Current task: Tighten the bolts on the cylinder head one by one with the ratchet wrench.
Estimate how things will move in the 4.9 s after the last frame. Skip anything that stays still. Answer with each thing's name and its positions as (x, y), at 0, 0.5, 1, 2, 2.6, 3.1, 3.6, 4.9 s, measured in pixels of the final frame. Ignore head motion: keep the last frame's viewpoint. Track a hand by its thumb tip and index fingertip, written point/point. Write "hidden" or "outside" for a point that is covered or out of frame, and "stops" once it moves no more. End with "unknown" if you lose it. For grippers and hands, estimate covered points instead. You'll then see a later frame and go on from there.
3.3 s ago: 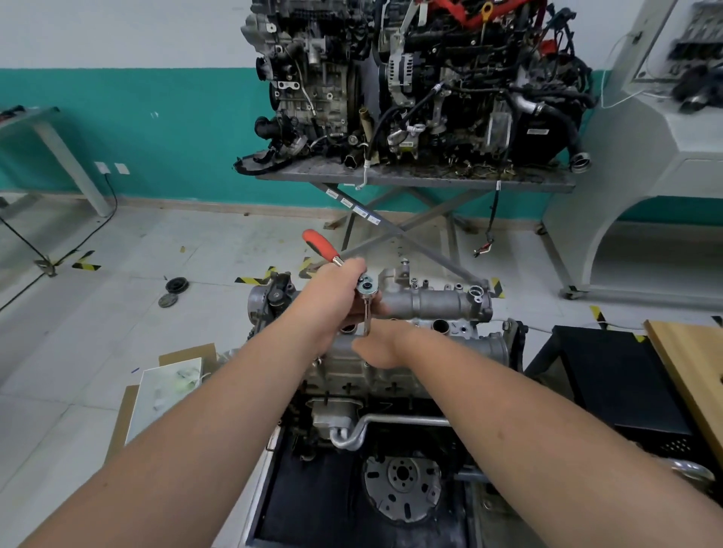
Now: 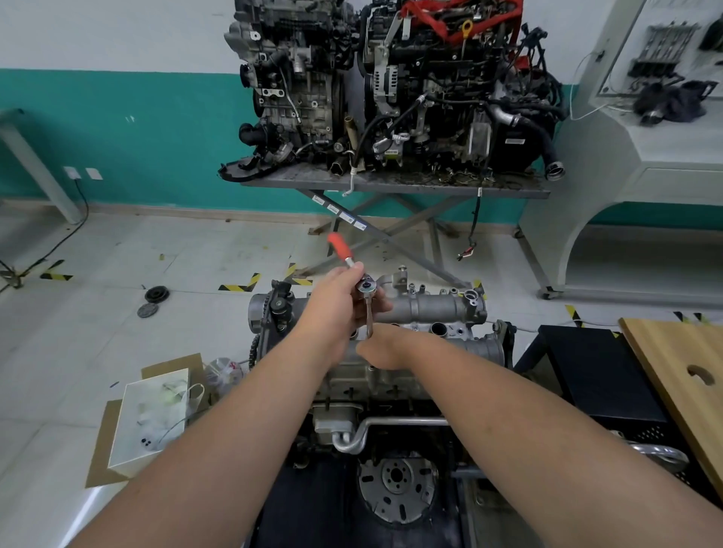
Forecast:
red-handled ratchet wrench with extension bar: (354, 268) (420, 313) (330, 296) (357, 267) (417, 315) (334, 288) (339, 285) (384, 325)
left hand: (362, 268)/(365, 279) (406, 299)/(393, 301) (353, 275)/(387, 285) (378, 252)/(383, 278) (422, 299)/(398, 295) (358, 273)/(378, 272) (369, 284)/(379, 285) (408, 284)/(397, 279)

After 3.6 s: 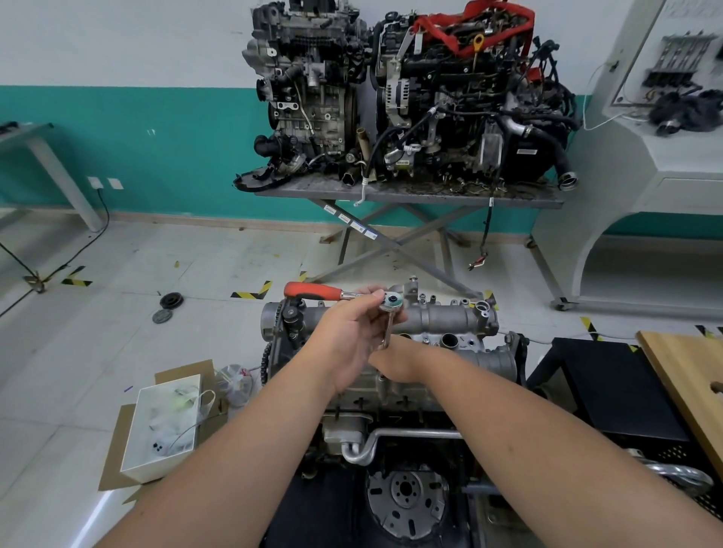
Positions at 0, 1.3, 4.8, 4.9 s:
red-handled ratchet wrench with extension bar: (350, 295) (394, 335) (344, 309) (342, 297)
left hand: (380, 295)/(390, 296) (419, 295)/(408, 290) (364, 274)/(393, 296) (370, 269)/(375, 298)
right hand: (374, 355)/(375, 375) (378, 362)/(371, 353) unknown

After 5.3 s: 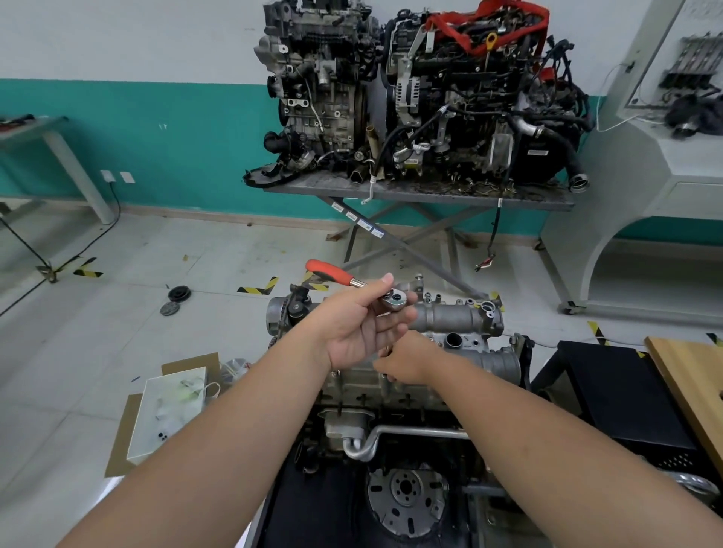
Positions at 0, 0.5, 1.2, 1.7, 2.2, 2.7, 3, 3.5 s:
red-handled ratchet wrench with extension bar: (358, 284) (362, 280) (363, 280) (368, 277) (350, 220) (328, 254) (309, 263) (325, 265)
left hand: (395, 280)/(411, 297) (394, 280)/(410, 304) (395, 278)/(404, 297) (398, 279)/(407, 296) (369, 226)/(394, 245) (353, 268)/(361, 256) (328, 274)/(335, 265) (336, 278)/(341, 272)
right hand: (378, 362)/(382, 358) (382, 371)/(384, 373) (383, 370)/(389, 375) (381, 370)/(388, 376) (363, 335)/(368, 340) (347, 352)/(358, 365) (333, 352)/(345, 364) (331, 359)/(335, 374)

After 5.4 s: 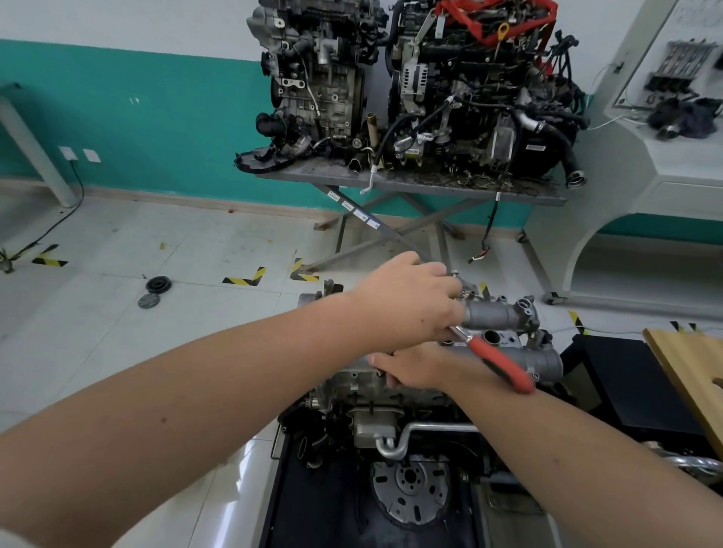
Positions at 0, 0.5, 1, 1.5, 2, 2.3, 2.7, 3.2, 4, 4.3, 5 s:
red-handled ratchet wrench with extension bar: (465, 338) (402, 302) (392, 270) (434, 284) (341, 299) (348, 275) (411, 293) (373, 272) (358, 309) (359, 277) (376, 327)
left hand: (457, 326)/(442, 314) (428, 283)/(450, 286) (396, 252)/(423, 270) (376, 369)/(374, 367) (382, 369)/(375, 356) (380, 370)/(385, 353) (382, 370)/(373, 366) (383, 368)/(378, 362) (379, 370)/(381, 353) (381, 368)/(370, 364) (371, 363)/(365, 355)
right hand: (373, 354)/(390, 384) (422, 300)/(402, 298) (375, 279)/(368, 288) (398, 259)/(384, 267) (360, 293)/(360, 282) (358, 280)/(362, 304) (377, 272)/(367, 276) (370, 281)/(390, 275) (368, 293)/(352, 282) (361, 273)/(366, 269) (359, 296)/(344, 276)

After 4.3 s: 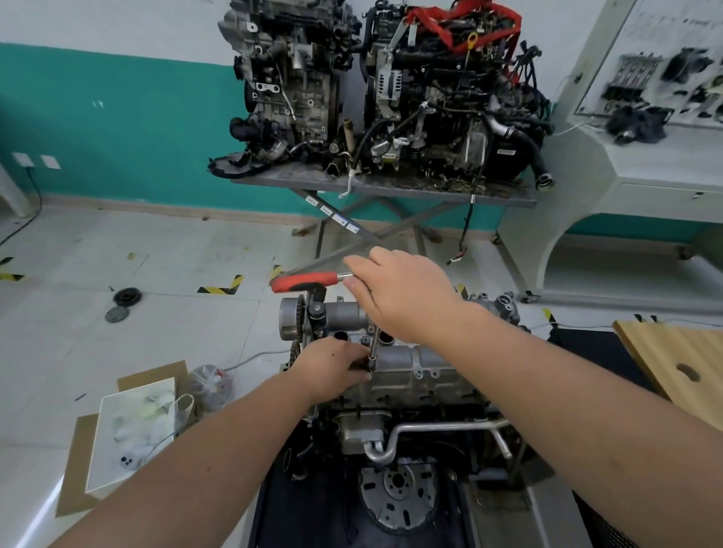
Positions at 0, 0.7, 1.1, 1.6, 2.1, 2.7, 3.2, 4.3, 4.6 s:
red-handled ratchet wrench with extension bar: (343, 277) (362, 328) (343, 282) (385, 269) (358, 315) (346, 270) (407, 295) (414, 273) (380, 321)
left hand: (368, 369)/(357, 365) (358, 365)/(351, 357) (369, 368)/(360, 361) (370, 369)/(371, 356) (367, 368)/(364, 349) (368, 369)/(364, 363) (368, 370)/(365, 360) (369, 369)/(363, 361) (362, 372)/(354, 364)
right hand: (347, 271)/(351, 267) (345, 295)/(329, 275) (343, 284)/(352, 258) (353, 277)/(352, 280) (357, 292)/(346, 274) (356, 264)/(368, 288) (363, 271)/(354, 261) (373, 265)/(379, 275) (353, 287)/(346, 262)

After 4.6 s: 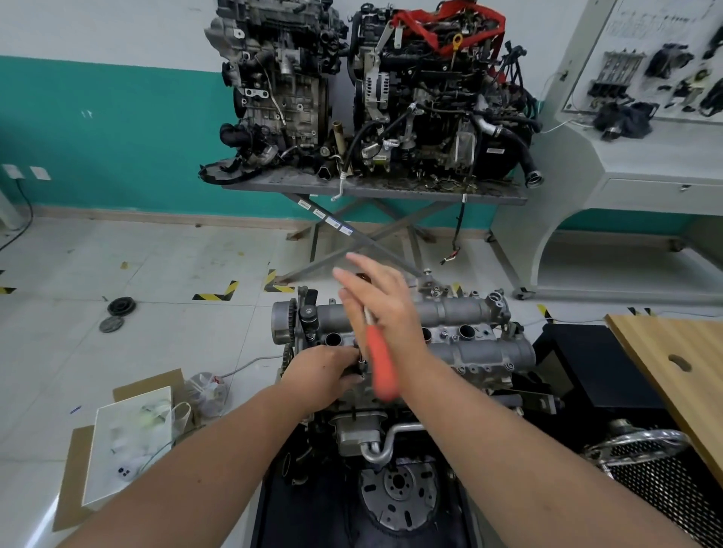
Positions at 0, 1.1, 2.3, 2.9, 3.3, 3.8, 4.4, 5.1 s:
red-handled ratchet wrench with extension bar: (371, 322) (400, 293) (404, 290) (340, 318) (332, 310) (349, 271) (336, 334) (340, 273)
left hand: (355, 374)/(347, 366) (360, 370)/(355, 362) (361, 370)/(357, 362) (362, 373)/(359, 361) (361, 372)/(353, 369) (361, 372)/(360, 362) (360, 373)/(356, 344) (359, 370)/(362, 360)
right hand: (341, 288)/(333, 264) (356, 273)/(360, 283) (357, 273)/(366, 281) (349, 312)/(323, 281) (336, 304)/(311, 269) (342, 286)/(335, 292) (334, 301)/(319, 288) (344, 271)/(360, 295)

